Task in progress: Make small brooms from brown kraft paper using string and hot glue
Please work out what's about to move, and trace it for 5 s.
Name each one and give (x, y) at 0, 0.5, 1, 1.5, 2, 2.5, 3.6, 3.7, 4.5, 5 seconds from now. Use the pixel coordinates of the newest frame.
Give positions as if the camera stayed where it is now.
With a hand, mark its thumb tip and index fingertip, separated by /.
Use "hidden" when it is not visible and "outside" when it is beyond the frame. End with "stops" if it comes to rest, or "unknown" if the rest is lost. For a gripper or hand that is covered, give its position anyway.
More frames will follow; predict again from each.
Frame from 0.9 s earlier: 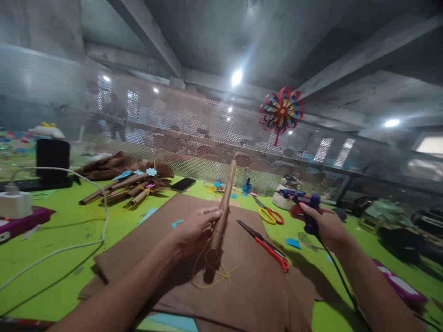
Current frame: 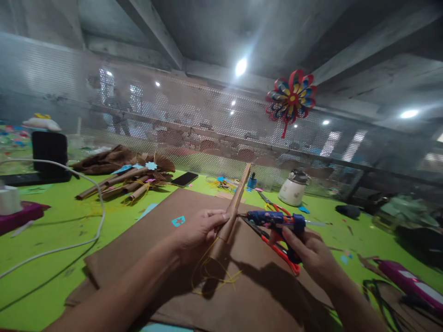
left hand: (235, 217)/(238, 223) (234, 216)/(237, 221) (234, 217)/(238, 223) (235, 216)/(241, 219) (235, 220)/(241, 213) (235, 221)/(241, 213) (236, 224)/(244, 218) stops
right hand: (283, 230)/(272, 243) (284, 233)/(276, 248) (281, 233)/(275, 248) (283, 233)/(275, 247) (284, 233)/(276, 249) (282, 234)/(275, 250) (286, 236)/(280, 255) (287, 234)/(280, 253) (287, 232)/(281, 252) (287, 237)/(283, 261)

